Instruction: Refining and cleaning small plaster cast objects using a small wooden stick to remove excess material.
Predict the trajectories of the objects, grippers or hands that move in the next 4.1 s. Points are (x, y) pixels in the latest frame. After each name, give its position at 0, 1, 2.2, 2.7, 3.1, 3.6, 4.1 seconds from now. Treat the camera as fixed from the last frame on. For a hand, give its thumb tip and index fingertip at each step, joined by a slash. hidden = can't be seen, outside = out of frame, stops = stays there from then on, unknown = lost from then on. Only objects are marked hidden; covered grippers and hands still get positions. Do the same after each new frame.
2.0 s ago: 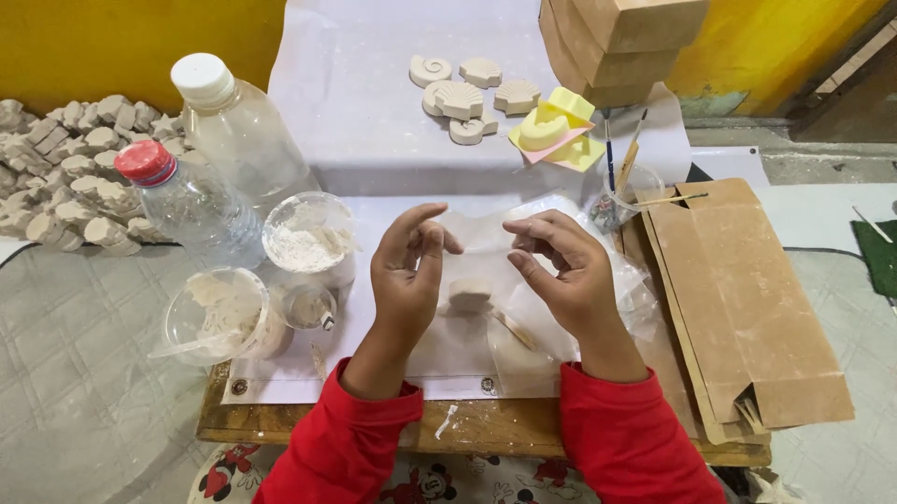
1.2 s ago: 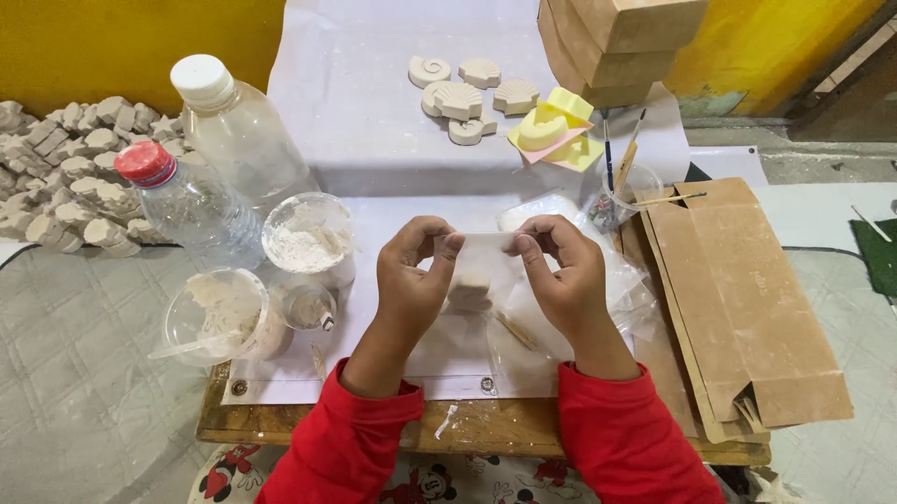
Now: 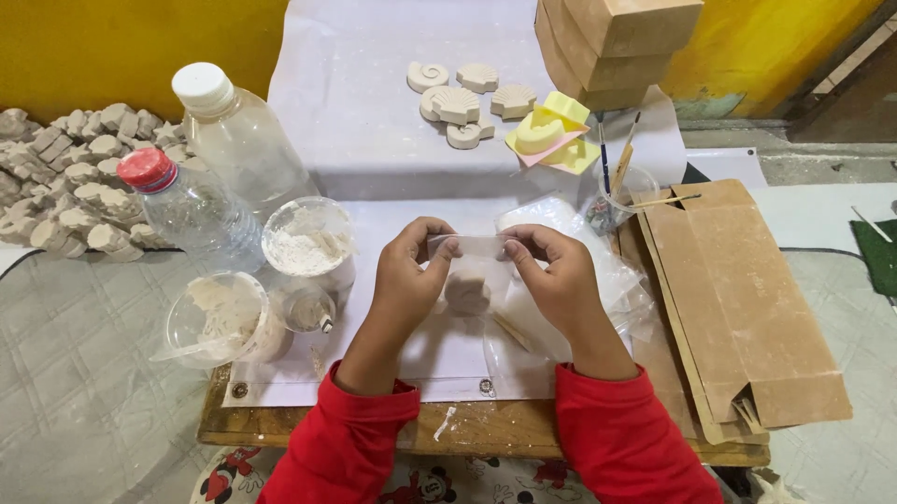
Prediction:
clear plastic bag with spiral plaster cast: (468, 283) (467, 285) (382, 240) stops
scallop shell plaster cast: (455, 105) (455, 105) (455, 105) (455, 105) (447, 102) (370, 126) (377, 123)
left hand: (453, 241)/(456, 236) (457, 262)/(457, 255) (436, 244)/(402, 212) (438, 241)/(403, 216) (475, 253)/(453, 221) (448, 247)/(436, 220) (444, 244)/(429, 215)
right hand: (509, 244)/(501, 242) (496, 249)/(493, 249) (422, 206)/(415, 212) (420, 199)/(437, 206) (444, 116)/(455, 76) (373, 141)/(373, 106) (416, 122)/(442, 94)

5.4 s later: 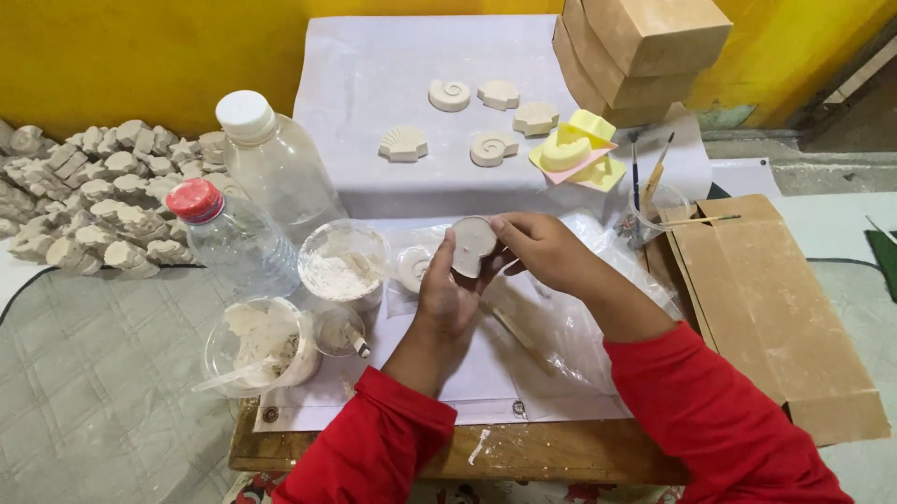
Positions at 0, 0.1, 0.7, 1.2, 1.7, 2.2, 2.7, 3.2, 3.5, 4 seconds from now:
spiral shell plaster cast: (472, 245) (474, 246) (481, 244) (489, 254) (486, 257) (479, 260) (486, 264) (482, 265) (479, 267) (481, 272)
small flat wooden stick: (513, 328) (513, 328) (532, 302) (564, 284) (574, 279) (575, 267) (548, 277) (565, 269) (558, 267) (538, 279)
left hand: (446, 233)/(478, 221) (440, 232)/(476, 218) (449, 242)/(473, 208) (454, 245)/(473, 228) (456, 250)/(489, 231) (443, 243)/(495, 236) (451, 247)/(501, 232) (446, 253)/(494, 226) (439, 253)/(493, 235) (448, 251)/(491, 237)
right hand: (492, 220)/(479, 235) (510, 234)/(511, 224) (534, 312)/(537, 308) (557, 278)/(543, 273) (560, 275)/(550, 287) (548, 281)/(542, 269) (537, 302)/(530, 289) (557, 277)/(553, 264) (551, 282)/(545, 270) (542, 282)/(532, 280)

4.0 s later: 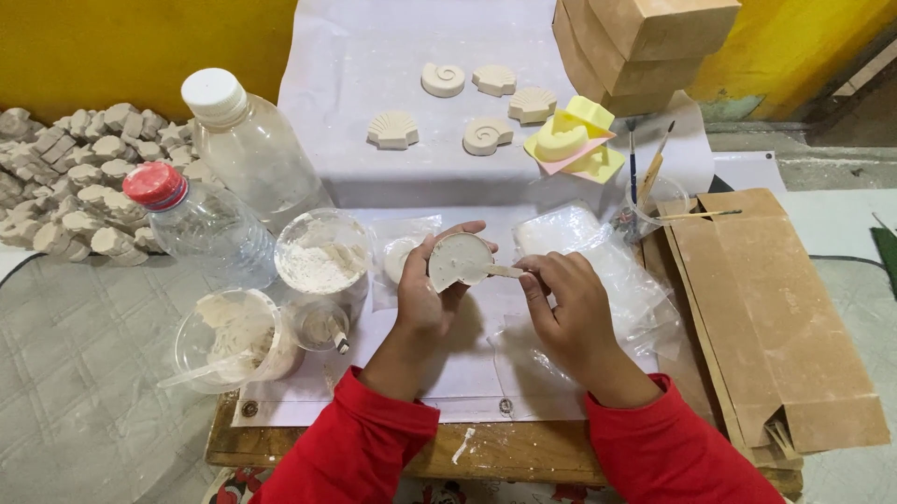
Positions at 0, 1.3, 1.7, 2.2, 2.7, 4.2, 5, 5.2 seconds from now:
spiral shell plaster cast: (460, 262) (462, 265) (465, 270) (464, 268) (462, 270) (453, 264) (472, 280) (470, 279)
small flat wooden stick: (510, 272) (508, 284) (510, 278) (511, 282) (508, 285) (516, 280) (516, 285) (514, 293)
left hand: (428, 239)/(474, 224) (439, 239)/(482, 237) (444, 245)/(486, 245) (442, 245)/(482, 245) (442, 251)/(483, 246) (433, 246)/(475, 241) (454, 250)/(498, 257) (453, 249)/(495, 257)
right hand: (523, 273)/(514, 270) (517, 284)/(513, 288) (520, 277)/(516, 281) (521, 280)/(514, 282) (516, 283)/(507, 292) (535, 274)/(533, 313) (525, 286)/(520, 295) (522, 293)/(518, 299)

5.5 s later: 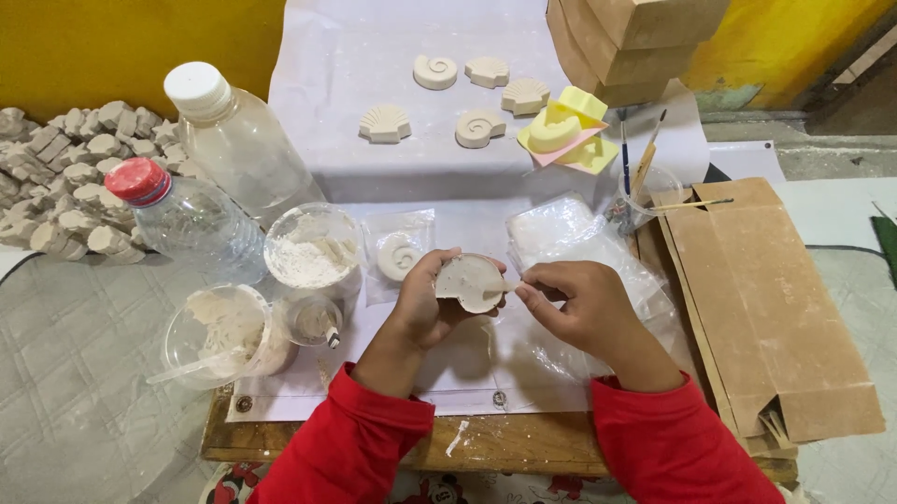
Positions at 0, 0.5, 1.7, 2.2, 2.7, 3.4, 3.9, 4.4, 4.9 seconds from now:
spiral shell plaster cast: (469, 281) (479, 296) (492, 332) (497, 349) (493, 346) stops
small flat wooden stick: (507, 286) (512, 301) (524, 322) (515, 320) (524, 332) (516, 309) (513, 313) (519, 318) (516, 321)
left hand: (457, 249)/(498, 265) (475, 259)/(505, 282) (490, 291)/(509, 312) (499, 302)/(515, 325) (502, 306)/(520, 329) (500, 306)/(522, 321) (510, 306)/(528, 324) (498, 303)/(522, 321) (496, 306)/(515, 321)
right hand: (520, 284)/(514, 292) (531, 300)/(521, 302) (537, 320)/(527, 315) (525, 320)/(520, 322) (543, 329)/(535, 331) (535, 298)/(539, 330) (532, 303)/(541, 330) (530, 311)/(522, 324) (525, 317)/(516, 321)

